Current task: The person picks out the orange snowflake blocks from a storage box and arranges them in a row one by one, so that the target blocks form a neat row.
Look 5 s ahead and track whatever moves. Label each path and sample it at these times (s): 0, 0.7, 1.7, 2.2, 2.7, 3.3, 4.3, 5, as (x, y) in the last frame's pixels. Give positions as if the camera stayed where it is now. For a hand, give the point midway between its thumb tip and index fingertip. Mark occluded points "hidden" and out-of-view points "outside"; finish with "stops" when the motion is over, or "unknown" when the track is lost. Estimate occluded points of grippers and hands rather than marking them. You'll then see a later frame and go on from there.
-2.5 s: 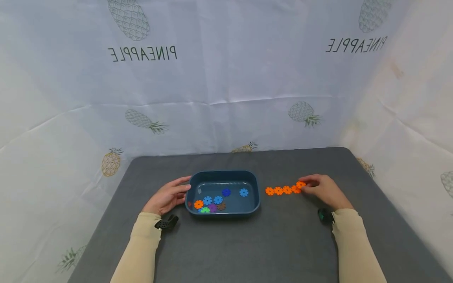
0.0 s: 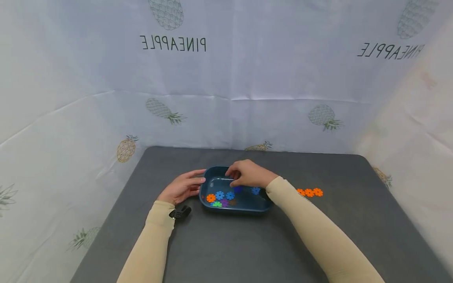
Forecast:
orange snowflake block: (211, 198) (210, 198) (211, 195) (215, 187) (222, 178) (261, 171) (323, 186) (327, 188)
right hand: (229, 182) (208, 199) (208, 198) (212, 190) (222, 181) (262, 173) (325, 189) (330, 190)

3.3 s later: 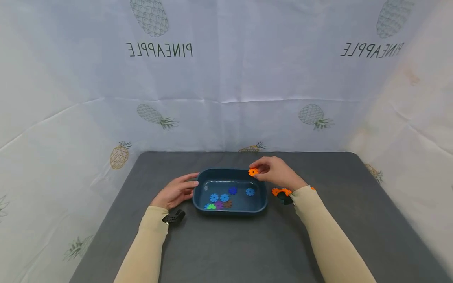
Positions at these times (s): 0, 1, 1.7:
orange snowflake block: (253, 172) (317, 185) (321, 186)
right hand: (253, 174) (317, 187) (322, 188)

